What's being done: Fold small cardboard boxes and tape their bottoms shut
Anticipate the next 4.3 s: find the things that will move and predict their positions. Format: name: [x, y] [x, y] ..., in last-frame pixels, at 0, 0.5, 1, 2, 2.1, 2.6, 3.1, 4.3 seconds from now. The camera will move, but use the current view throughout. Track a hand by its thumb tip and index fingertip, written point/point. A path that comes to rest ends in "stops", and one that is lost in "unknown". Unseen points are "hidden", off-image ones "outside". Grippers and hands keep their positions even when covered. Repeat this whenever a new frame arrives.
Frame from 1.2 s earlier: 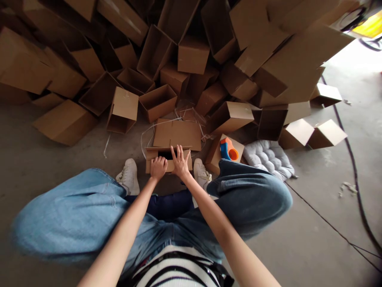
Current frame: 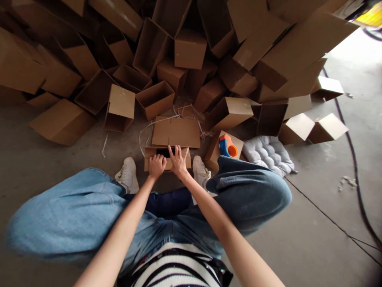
left hand: [165, 158]/[164, 160] [165, 158]/[165, 160] [164, 158]/[164, 159] [164, 159]/[162, 154] [164, 159]/[163, 152] [165, 157]/[165, 151] [163, 148]/[160, 146] [165, 156]/[161, 148]
right hand: [172, 165]/[169, 146] [173, 165]/[169, 147] [175, 165]/[169, 151] [173, 164]/[170, 150] [173, 164]/[170, 150] [173, 163]/[169, 152] [172, 166]/[170, 153] [166, 170]/[168, 150]

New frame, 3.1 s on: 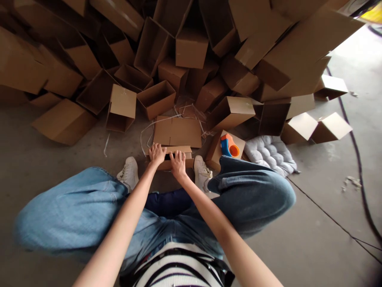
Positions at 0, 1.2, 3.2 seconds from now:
left hand: [164, 148]/[161, 146] [166, 156]/[162, 148] [168, 160]/[165, 147]
right hand: [173, 166]/[170, 153] [167, 170]/[168, 150] [175, 155]/[173, 144]

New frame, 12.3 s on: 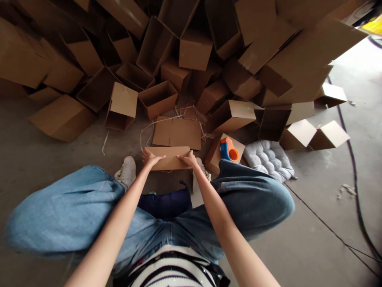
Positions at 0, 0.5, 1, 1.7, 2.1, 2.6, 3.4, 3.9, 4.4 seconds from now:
blue and orange tape dispenser: [229, 150] [229, 150] [229, 150] [227, 148] [223, 150] [200, 137] [181, 147] [167, 155] [170, 154]
left hand: [165, 157]/[144, 147] [165, 157]/[144, 147] [165, 157]/[144, 147] [164, 157]/[146, 151] [164, 157]/[146, 150] [164, 157]/[146, 150] [164, 157]/[146, 150] [154, 155]/[148, 151] [153, 155]/[150, 152]
right hand: [177, 157]/[187, 152] [183, 156]/[186, 152] [183, 156]/[186, 152] [221, 150]/[231, 150] [218, 154]/[220, 153] [206, 136]/[200, 139] unknown

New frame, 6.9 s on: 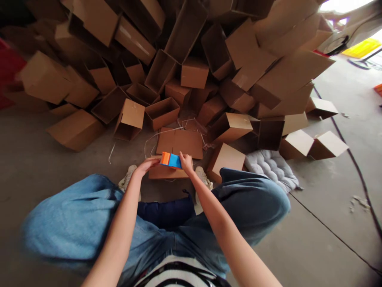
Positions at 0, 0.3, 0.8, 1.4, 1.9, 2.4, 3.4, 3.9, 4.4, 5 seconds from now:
blue and orange tape dispenser: [172, 161] [172, 161] [172, 160] [172, 160] [172, 160] [172, 160] [172, 159] [165, 161] [164, 161] [160, 160]
left hand: [162, 160]/[161, 161] [162, 160]/[161, 161] [162, 160]/[162, 161] [162, 156]/[162, 159] [163, 158]/[164, 158] [163, 159]/[164, 160] [161, 159]/[162, 161] [155, 161]/[153, 165] [150, 164]/[152, 166] [146, 161]/[146, 164]
right hand: [180, 151]/[183, 160] [180, 151]/[183, 160] [180, 151]/[184, 160] [180, 151]/[184, 160] [181, 151]/[184, 160] [181, 151]/[185, 160] [180, 151]/[184, 160] [172, 151]/[174, 160] [171, 151]/[171, 158] [167, 149]/[169, 156]

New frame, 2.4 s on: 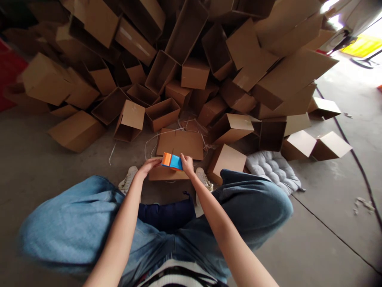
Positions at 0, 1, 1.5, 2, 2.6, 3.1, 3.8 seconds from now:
blue and orange tape dispenser: [173, 162] [172, 161] [165, 163] [164, 163] [160, 162] [175, 160] [171, 161]
left hand: [163, 160]/[164, 162] [161, 160]/[162, 163] [155, 163]/[153, 166] [150, 166]/[152, 167] [146, 162]/[146, 166] [131, 161]/[130, 167] [132, 165]/[131, 172]
right hand: [181, 153]/[185, 162] [180, 153]/[184, 162] [172, 152]/[174, 161] [171, 153]/[172, 159] [167, 151]/[169, 157] [182, 149]/[183, 157] [179, 151]/[179, 157]

